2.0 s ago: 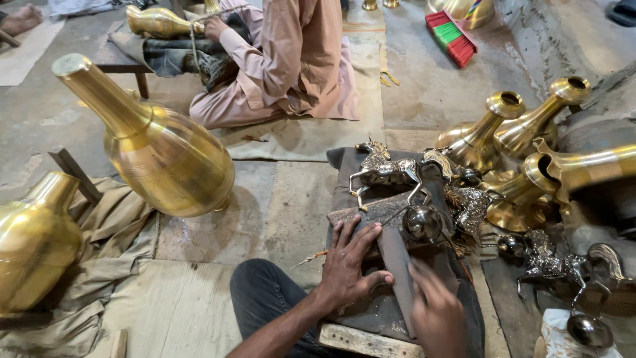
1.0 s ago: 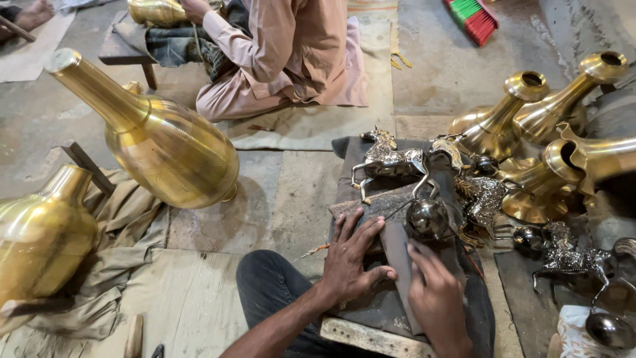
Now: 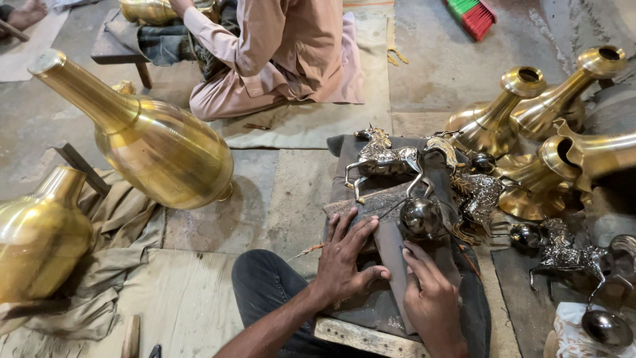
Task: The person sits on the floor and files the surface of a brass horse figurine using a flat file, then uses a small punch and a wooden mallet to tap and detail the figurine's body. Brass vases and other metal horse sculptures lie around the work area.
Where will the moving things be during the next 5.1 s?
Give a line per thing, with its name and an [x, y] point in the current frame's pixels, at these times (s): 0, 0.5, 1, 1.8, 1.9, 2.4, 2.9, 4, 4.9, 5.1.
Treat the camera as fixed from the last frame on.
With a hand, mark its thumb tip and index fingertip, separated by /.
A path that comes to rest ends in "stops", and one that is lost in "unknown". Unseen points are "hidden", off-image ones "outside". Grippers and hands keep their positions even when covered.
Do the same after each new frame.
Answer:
small thin metal punch: [407, 259] [410, 268] [413, 274] [426, 311] [428, 314] [429, 315] [431, 317] [428, 305] [450, 297] [462, 327]
right hand: [413, 274]/[407, 256] [414, 274]/[409, 259] [416, 283]/[409, 265] [429, 318]/[422, 296] [433, 328]/[427, 303] [436, 327]/[429, 302] [436, 329]/[429, 302] [434, 317]/[425, 295] [455, 306]/[445, 282] [451, 330]/[456, 307]

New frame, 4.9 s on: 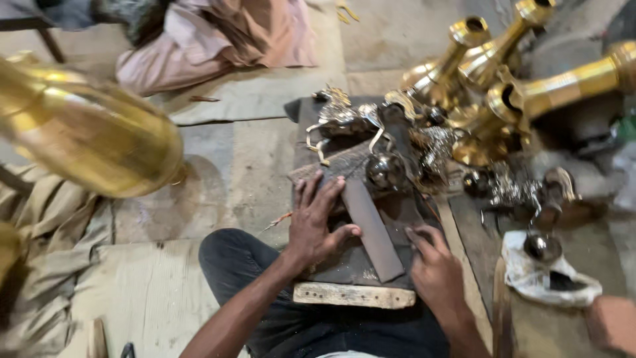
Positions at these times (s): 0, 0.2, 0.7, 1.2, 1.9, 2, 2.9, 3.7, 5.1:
small thin metal punch: [414, 244] [427, 269] [403, 258] [396, 259] [392, 246] [397, 257] [384, 230] [390, 240] [395, 257]
right hand: [419, 251]/[409, 231] [417, 272]/[421, 252] [397, 259]/[397, 243] [395, 263]/[394, 247] [390, 253]/[390, 236] [393, 258]/[388, 246] [387, 234]/[385, 221] [388, 237]/[385, 224] [392, 258]/[390, 243]

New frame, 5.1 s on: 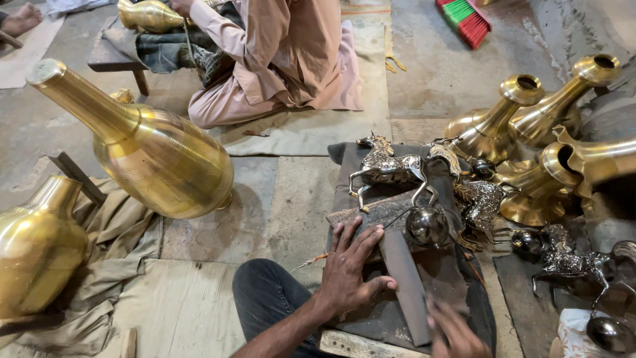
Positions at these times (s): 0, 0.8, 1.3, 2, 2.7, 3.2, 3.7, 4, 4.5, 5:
small thin metal punch: [432, 315] [415, 280] [416, 283] [423, 305] [433, 322] [434, 325] [434, 324] [414, 270] [414, 269] [418, 275]
right hand: [429, 316]/[427, 299] [418, 288]/[415, 272] [419, 294]/[417, 279] [426, 316]/[422, 300] [432, 331]/[430, 312] [433, 333]/[429, 313] [434, 330]/[431, 314] [418, 283]/[415, 267] [419, 284]/[416, 269] [422, 286]/[418, 274]

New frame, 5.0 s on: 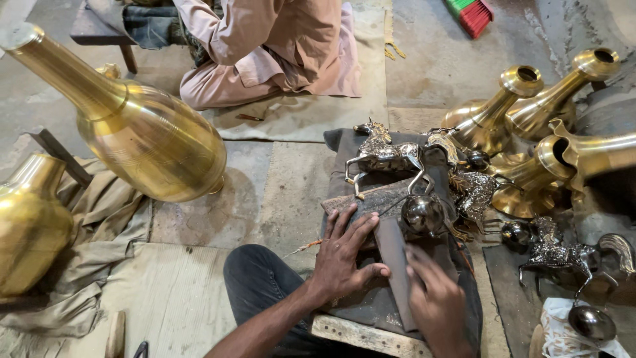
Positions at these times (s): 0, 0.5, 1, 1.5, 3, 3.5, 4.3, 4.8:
small thin metal punch: [410, 263] [415, 273] [419, 283] [422, 299] [419, 286] [415, 270] [456, 315] [423, 290]
right hand: [414, 273]/[410, 261] [417, 284]/[415, 269] [422, 294]/[417, 280] [423, 308]/[420, 290] [422, 298]/[420, 285] [419, 285]/[415, 272] [452, 321]/[451, 304] [421, 298]/[423, 282]

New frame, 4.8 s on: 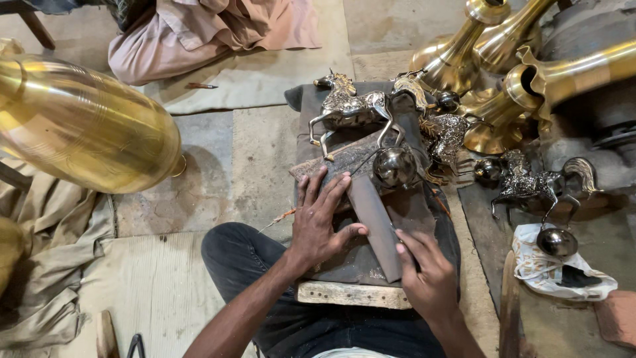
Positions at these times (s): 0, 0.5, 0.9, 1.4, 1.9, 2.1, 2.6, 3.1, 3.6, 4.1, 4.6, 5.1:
small thin metal punch: [400, 240] [396, 233] [409, 260] [408, 258] [402, 249] [401, 244] [406, 252] [408, 257] [406, 253] [402, 242] [394, 224] [391, 215]
right hand: [400, 247]/[400, 232] [396, 239]/[393, 226] [410, 265]/[408, 249] [408, 260]/[405, 247] [403, 255]/[399, 241] [402, 248]/[401, 236] [406, 257]/[403, 243] [409, 263]/[406, 250] [407, 259]/[402, 246] [404, 246]/[402, 234] [398, 236]/[396, 223] [394, 227]/[392, 216]

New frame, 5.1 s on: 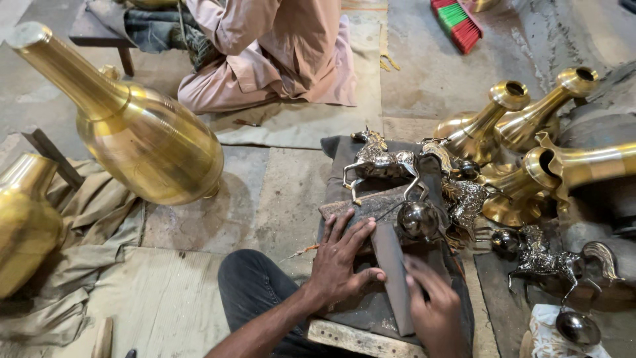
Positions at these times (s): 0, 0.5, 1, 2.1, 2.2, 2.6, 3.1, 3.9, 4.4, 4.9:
small thin metal punch: [408, 270] [405, 262] [404, 258] [405, 261] [414, 286] [403, 256] [407, 263] [421, 308] stops
right hand: [410, 281]/[410, 270] [409, 275]/[407, 262] [407, 272]/[405, 259] [410, 273]/[409, 260] [416, 296]/[416, 284] [407, 271]/[404, 259] [410, 272]/[409, 260] [421, 312]/[421, 299] [416, 305]/[417, 294] [416, 307]/[417, 294]

